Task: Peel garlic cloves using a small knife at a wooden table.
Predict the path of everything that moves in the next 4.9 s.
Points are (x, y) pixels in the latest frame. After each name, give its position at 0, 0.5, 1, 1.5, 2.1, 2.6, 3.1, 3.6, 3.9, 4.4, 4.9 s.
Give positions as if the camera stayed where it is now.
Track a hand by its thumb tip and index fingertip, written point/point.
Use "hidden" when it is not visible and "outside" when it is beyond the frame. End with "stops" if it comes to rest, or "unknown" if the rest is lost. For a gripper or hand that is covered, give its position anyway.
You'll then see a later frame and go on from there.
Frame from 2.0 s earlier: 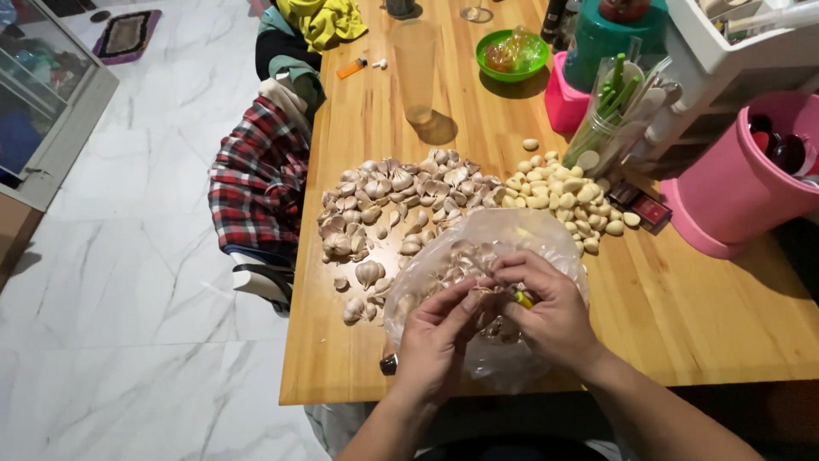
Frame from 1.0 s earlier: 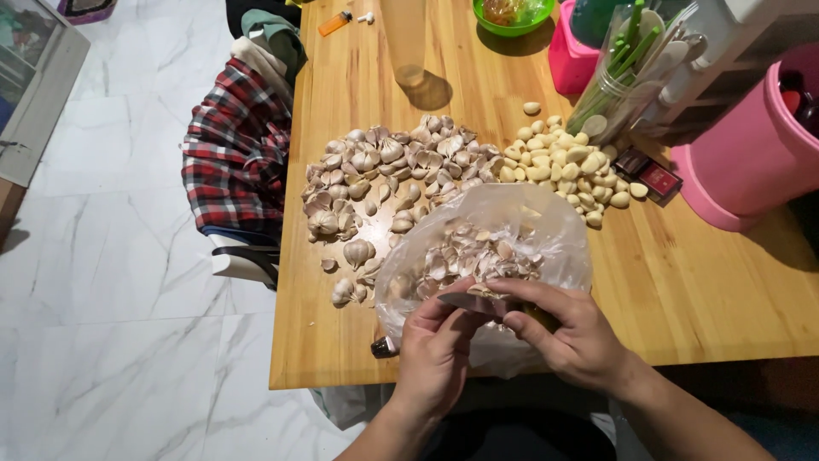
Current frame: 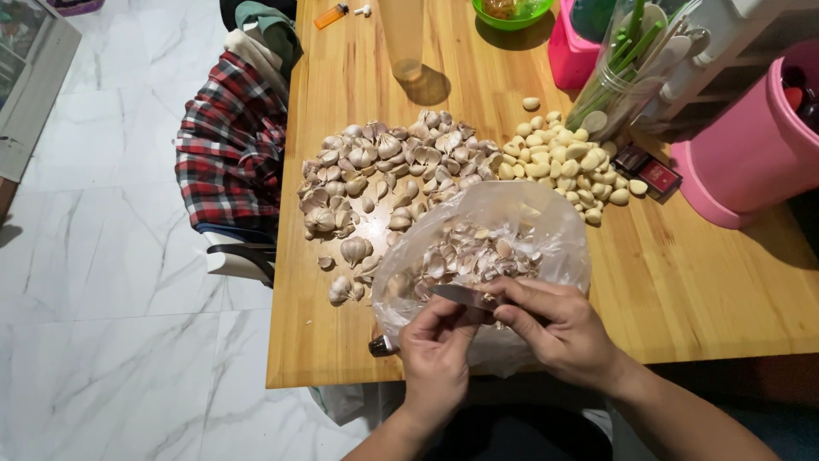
small knife with yellow handle: (490, 302) (491, 297) (489, 301) (509, 262) (502, 261) (506, 264) (506, 285) (483, 322) (484, 321) (486, 314) (488, 300)
garlic clove: (475, 302) (475, 299) (472, 304) (473, 306) (451, 297) (453, 298) (459, 296) (467, 300) (468, 301) (469, 297) (472, 305)
left hand: (472, 319)/(473, 299) (473, 310)/(482, 291) (471, 313)/(471, 293) (469, 321)/(466, 282) (436, 305)/(446, 282) (440, 306)/(448, 285) (446, 307)/(453, 283) (451, 316)/(457, 285) (457, 321)/(457, 293) (465, 320)/(464, 308) (466, 323)/(451, 284)
right hand: (497, 314)/(485, 287) (507, 307)/(485, 291) (504, 309)/(484, 294) (528, 280)/(510, 259) (515, 275)/(508, 253) (518, 280)/(513, 248) (521, 301)/(512, 260) (493, 335)/(486, 295) (495, 335)/(485, 298) (498, 327)/(484, 301) (508, 316)/(486, 296)

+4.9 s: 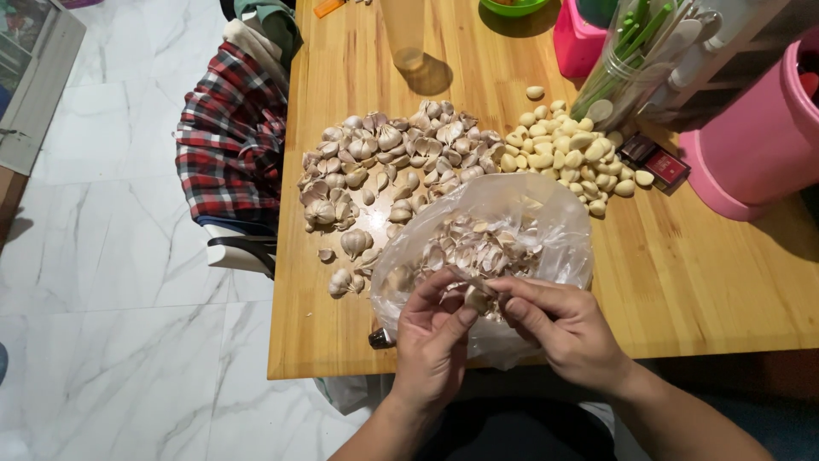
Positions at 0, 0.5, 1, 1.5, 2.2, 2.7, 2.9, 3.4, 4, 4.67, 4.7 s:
small knife with yellow handle: (491, 292) (504, 262) (508, 264) (490, 309) (495, 307) (492, 299) (492, 299) (490, 300) (498, 296) stops
garlic clove: (475, 297) (457, 294) (456, 290) (465, 288) (468, 290) (473, 298) (473, 300) (473, 302) (471, 297) stops
left hand: (469, 315)/(453, 275) (457, 310)/(437, 269) (453, 307)/(439, 273) (462, 309)/(447, 270) (469, 314)/(452, 275) (474, 316)/(470, 276) (472, 313)/(473, 277) (476, 316)/(470, 289) (472, 310)/(475, 283) stops
right hand: (511, 308)/(490, 288) (523, 282)/(506, 259) (519, 279)/(510, 265) (506, 322)/(506, 305) (508, 319)/(507, 303) (506, 316)/(491, 272) (507, 315)/(489, 283) (508, 316)/(485, 294) (514, 316)/(495, 279) (521, 306)/(492, 293) (521, 305)/(492, 293)

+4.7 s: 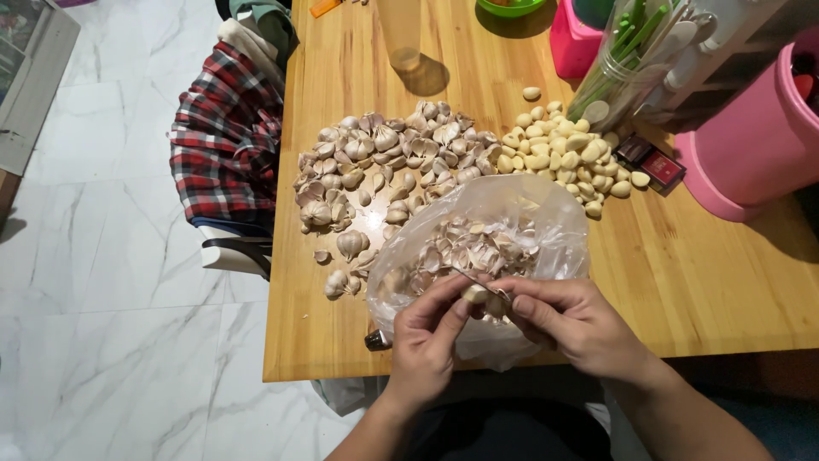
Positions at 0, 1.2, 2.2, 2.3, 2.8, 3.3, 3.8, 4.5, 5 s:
small knife with yellow handle: (495, 295) (499, 265) (489, 304) (486, 310) (491, 306) (489, 315) (492, 308) (491, 313) (487, 313)
garlic clove: (475, 295) (454, 286) (468, 290) (464, 290) (469, 296) (468, 297) (469, 298) (472, 297) (466, 296)
left hand: (467, 304)/(476, 280) (458, 304)/(446, 275) (462, 311)/(459, 280) (463, 309)/(456, 279) (470, 316)/(461, 299) (469, 317)/(459, 290) (471, 319)/(458, 296) (470, 317)/(462, 289) (465, 314)/(468, 284)
right hand: (519, 303)/(490, 290) (515, 280)/(500, 255) (505, 318)/(492, 284) (504, 324)/(492, 290) (507, 320)/(497, 286) (508, 327)/(497, 287) (506, 323)/(498, 284) (504, 325)/(491, 282) (502, 325)/(481, 301)

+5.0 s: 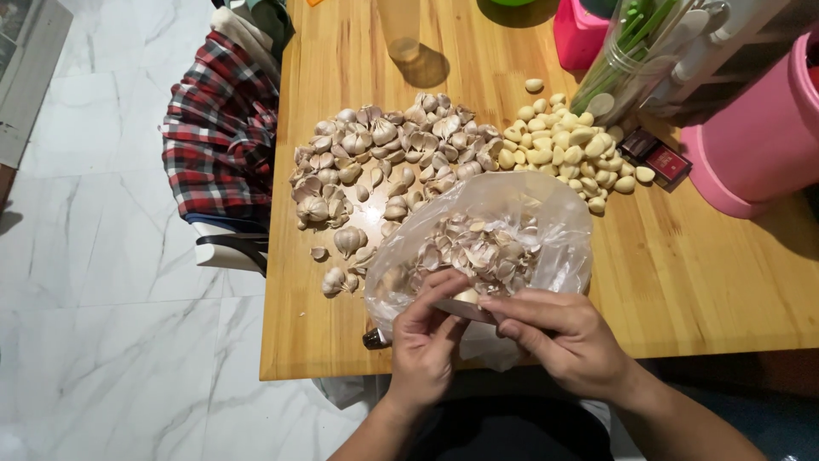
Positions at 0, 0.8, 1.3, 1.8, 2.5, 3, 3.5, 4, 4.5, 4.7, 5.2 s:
small knife with yellow handle: (489, 315) (505, 277) (509, 274) (500, 282) (493, 308) (500, 311) (508, 304) (504, 307) (507, 305) (506, 306) (513, 301)
left hand: (467, 316)/(469, 285) (474, 320)/(453, 276) (471, 317)/(458, 279) (464, 306)/(459, 275) (470, 317)/(454, 295) (466, 314)/(451, 286) (471, 314)/(462, 295) (475, 312)/(472, 299) (468, 311)/(461, 290) (462, 308)/(463, 281) (468, 310)/(459, 269)
right hand: (504, 328)/(483, 303) (521, 295)/(505, 266) (522, 286)/(523, 263) (519, 303)/(511, 275) (507, 325)/(506, 302) (518, 325)/(510, 305) (524, 319)/(516, 298) (516, 321)/(508, 300) (521, 319)/(513, 298) (519, 320)/(512, 298) (531, 317)/(523, 296)

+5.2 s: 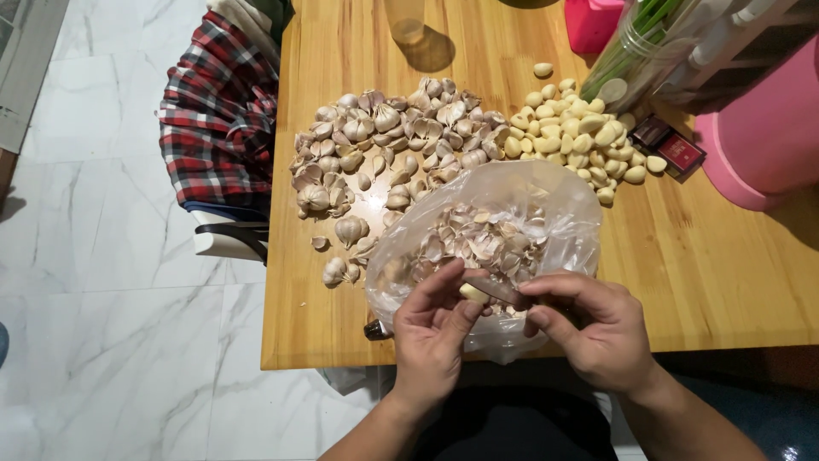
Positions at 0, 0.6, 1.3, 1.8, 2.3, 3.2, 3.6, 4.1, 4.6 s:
small knife with yellow handle: (516, 297) (499, 315) (498, 300) (498, 299) (507, 271) (495, 269) (515, 264) (504, 263) (648, 169)
garlic clove: (473, 292) (476, 293) (481, 286) (478, 291) (476, 296) (460, 284) (468, 278) (481, 279) (608, 172)
left hand: (469, 306)/(460, 263) (465, 308)/(473, 274) (472, 311)/(470, 278) (465, 310)/(460, 265) (465, 308)/(471, 274) (456, 298)/(452, 269) (465, 296)/(458, 272) (473, 299)/(471, 281) (444, 281)/(448, 261)
right hand: (535, 314)/(526, 292) (517, 330)/(513, 303) (514, 319)/(511, 292) (514, 316)/(507, 280) (529, 293)/(509, 262) (516, 288)/(499, 262) (516, 291)/(514, 274) (500, 290)/(488, 267) (608, 189)/(610, 166)

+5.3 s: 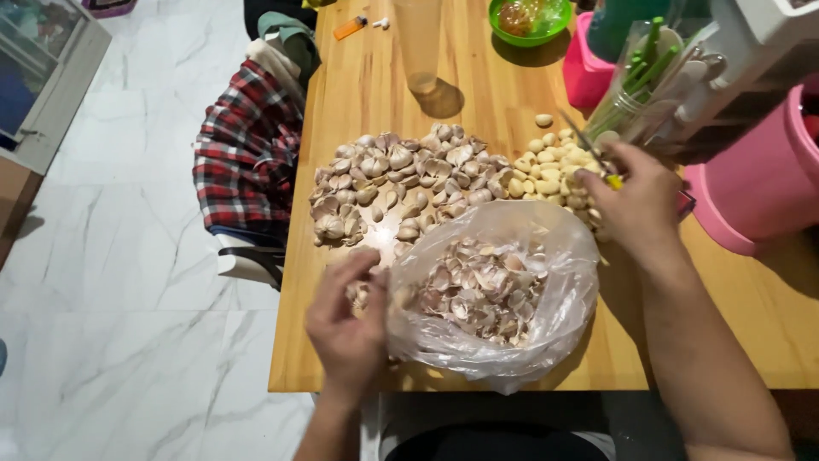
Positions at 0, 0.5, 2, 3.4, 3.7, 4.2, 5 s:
small knife with yellow handle: (598, 159) (516, 208) (495, 252) (511, 233) (511, 233) (506, 235) (503, 239)
left hand: (385, 278)/(378, 258) (400, 216)/(397, 186) (403, 213)/(402, 197) (413, 226)/(402, 191) (390, 213)/(383, 186) (411, 225)/(407, 203) (404, 221)/(407, 205)
right hand: (578, 174)/(600, 147) (513, 227)/(510, 197) (516, 264)/(483, 248) (523, 248)/(493, 223) (524, 249)/(492, 218) (519, 255)/(490, 221) (504, 259)/(473, 222)

